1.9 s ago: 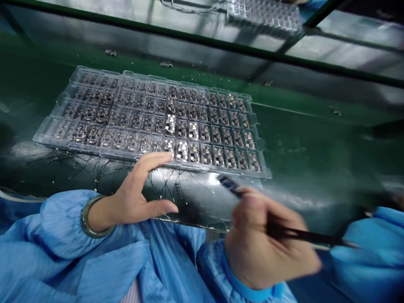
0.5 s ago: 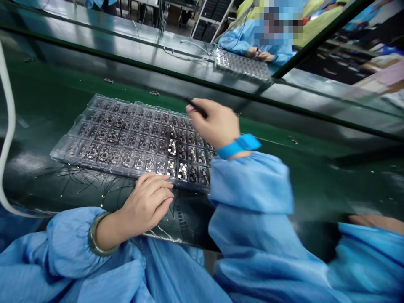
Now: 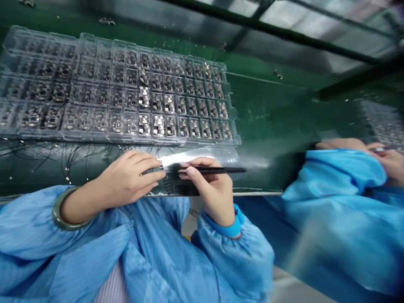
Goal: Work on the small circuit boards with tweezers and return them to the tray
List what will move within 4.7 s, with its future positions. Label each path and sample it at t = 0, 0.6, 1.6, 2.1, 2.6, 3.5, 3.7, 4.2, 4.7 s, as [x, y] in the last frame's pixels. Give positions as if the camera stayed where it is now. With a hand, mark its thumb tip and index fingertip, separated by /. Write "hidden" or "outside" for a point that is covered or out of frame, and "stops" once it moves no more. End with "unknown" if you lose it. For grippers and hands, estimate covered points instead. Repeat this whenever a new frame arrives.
black tweezers: [208, 170] [200, 176] [218, 176] [233, 180] [228, 183] [207, 177] [189, 178] [195, 173] [194, 171]
small dark circuit board: hidden hidden hidden hidden hidden [112, 119] [162, 175] [166, 170] [165, 167]
left hand: [155, 182]/[164, 175] [161, 191]/[170, 184] [163, 198]/[169, 187] [48, 70]/[51, 74] [52, 72]/[50, 60] [118, 129]/[126, 101] [158, 182]/[180, 165] [155, 168]/[157, 172] [153, 167]/[156, 170]
right hand: [187, 167]/[191, 163] [178, 173]/[182, 175] [195, 169]/[196, 167] [206, 168]/[216, 168] [197, 170]/[203, 170] [180, 170]/[181, 164] [162, 178]/[162, 173] [169, 168]/[172, 170] [171, 163]/[173, 166]

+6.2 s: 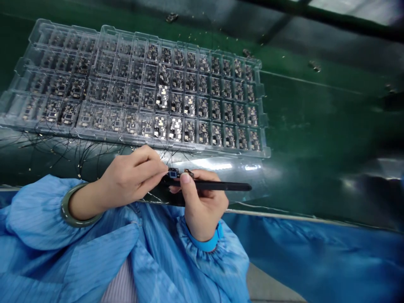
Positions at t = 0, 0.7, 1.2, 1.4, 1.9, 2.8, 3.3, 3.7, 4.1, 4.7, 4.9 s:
black tweezers: [211, 185] [209, 192] [211, 189] [210, 188] [209, 187] [223, 176] [211, 173] [214, 174] [216, 183] [222, 205] [273, 207]
small dark circuit board: [177, 174] [174, 177] [179, 178] [178, 178] [177, 178] [173, 193] [170, 191] [171, 191] [169, 191] [170, 191] [178, 187]
left hand: [161, 172]/[166, 172] [164, 173]/[161, 175] [166, 176]/[168, 177] [166, 176]/[166, 177] [165, 177]/[163, 179] [162, 186]/[158, 190] [161, 185]/[157, 189] [161, 184]/[157, 189] [159, 183]/[157, 187] [159, 185]/[158, 189] [160, 183]/[160, 188]
right hand: [182, 172]/[187, 174] [176, 179]/[182, 178] [184, 179]/[190, 177] [183, 178]/[189, 177] [185, 177]/[188, 178] [191, 171]/[200, 160] [183, 168]/[188, 160] [184, 169]/[191, 162] [180, 175]/[186, 169] [181, 186]/[182, 185] [258, 190]/[226, 194]

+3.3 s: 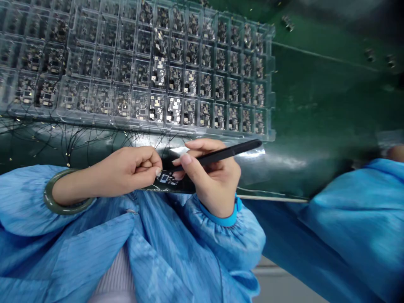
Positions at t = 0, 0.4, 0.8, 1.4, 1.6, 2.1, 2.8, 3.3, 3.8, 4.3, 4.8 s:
black tweezers: [213, 157] [216, 158] [218, 168] [225, 191] [285, 192] [199, 188] [186, 238] [214, 223] [154, 115] [121, 57] [136, 61]
small dark circuit board: [168, 178] [168, 178] [167, 178] [168, 178] [176, 174] [172, 174] [173, 182] [169, 193] hidden hidden hidden
left hand: [157, 172]/[153, 176] [158, 171]/[154, 176] [156, 170]/[153, 175] [156, 172]/[154, 176] [156, 170]/[156, 176] [158, 168]/[154, 171] [159, 178]/[163, 179] [157, 186]/[162, 189] [127, 136]/[125, 110] [139, 143]/[147, 140] [139, 142]/[147, 140]
right hand: [181, 153]/[187, 144] [183, 153]/[191, 145] [178, 161]/[185, 153] [179, 172]/[181, 171] [267, 174]/[229, 180] [178, 177]/[176, 179] [178, 197]/[174, 191] [182, 202]/[178, 196] unknown

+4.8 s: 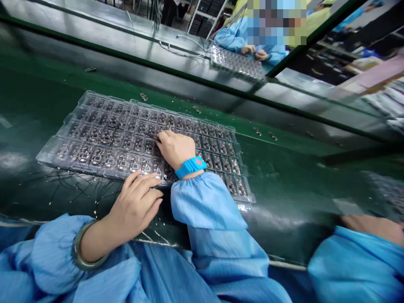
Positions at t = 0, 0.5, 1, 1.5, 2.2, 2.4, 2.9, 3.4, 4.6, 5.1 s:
black tweezers: [157, 140] [338, 242] [220, 229] [220, 230] [221, 230] [221, 230] [222, 231] [230, 233] [246, 251] [215, 237]
small dark circuit board: hidden hidden hidden hidden hidden hidden hidden hidden [94, 130] [191, 225]
left hand: [158, 198]/[163, 197] [174, 237]/[184, 225] [181, 244]/[185, 230] [179, 243]/[185, 229] [180, 242]/[185, 230] [179, 242]/[186, 231] [179, 242]/[186, 233] [181, 242]/[186, 233] [94, 135]/[93, 126] [178, 220]/[191, 208]
right hand: [159, 140]/[160, 141] [342, 233]/[281, 221] [200, 221]/[203, 222] [199, 222]/[200, 223] [199, 221]/[201, 223] [198, 221]/[200, 222] [200, 221]/[203, 220] [214, 223]/[216, 223] [219, 236]/[225, 237] [198, 233]/[195, 225]

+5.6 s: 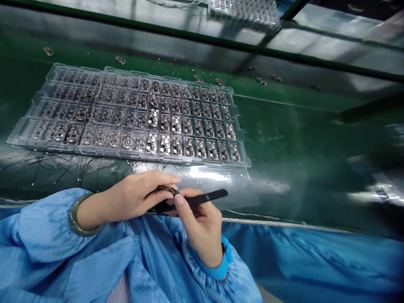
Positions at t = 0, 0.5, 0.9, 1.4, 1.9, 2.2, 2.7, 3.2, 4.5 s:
black tweezers: [197, 200] [206, 199] [205, 201] [211, 200] [226, 204] [223, 195] [210, 192] [213, 201] [263, 217]
small dark circuit board: [172, 192] [175, 191] [176, 191] [179, 189] [178, 190] [174, 212] [171, 212] [170, 211] [179, 196]
left hand: [167, 195]/[180, 182] [164, 185]/[169, 188] [165, 190]/[165, 194] [163, 186]/[166, 189] [161, 186]/[159, 193] [163, 203]/[160, 208] [161, 203]/[159, 208] [161, 203]/[159, 207] [159, 192]/[162, 197]
right hand: [176, 197]/[173, 198] [186, 189]/[183, 193] [185, 191]/[183, 195] [191, 188]/[187, 191] [209, 193]/[205, 192] [208, 192]/[211, 175] [190, 191]/[195, 178] [185, 198]/[194, 185] [274, 212]/[225, 201]

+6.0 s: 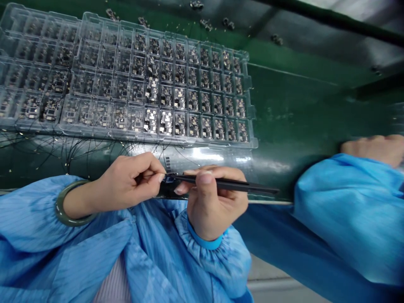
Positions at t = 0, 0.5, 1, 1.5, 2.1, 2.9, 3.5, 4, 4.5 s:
black tweezers: [224, 183] [230, 203] [203, 241] [201, 195] [206, 210] [206, 248] hidden [135, 108] [281, 180]
small dark circuit board: [173, 179] [173, 179] [175, 179] [172, 179] [172, 181] [177, 192] [219, 104] [151, 94] [121, 90]
left hand: [159, 176]/[158, 182] [160, 176]/[158, 181] [159, 176]/[157, 182] [159, 176]/[157, 182] [162, 175]/[165, 171] [163, 186]/[171, 187] [132, 168]/[109, 120] [119, 155]/[126, 144] [158, 197]/[168, 186]
right hand: [199, 170]/[206, 176] [187, 184]/[203, 185] [170, 200]/[179, 210] [184, 177]/[183, 173] [178, 184]/[181, 183] [182, 203]/[180, 197] [227, 120]/[235, 108] [133, 105]/[131, 97] [257, 158]/[227, 143]

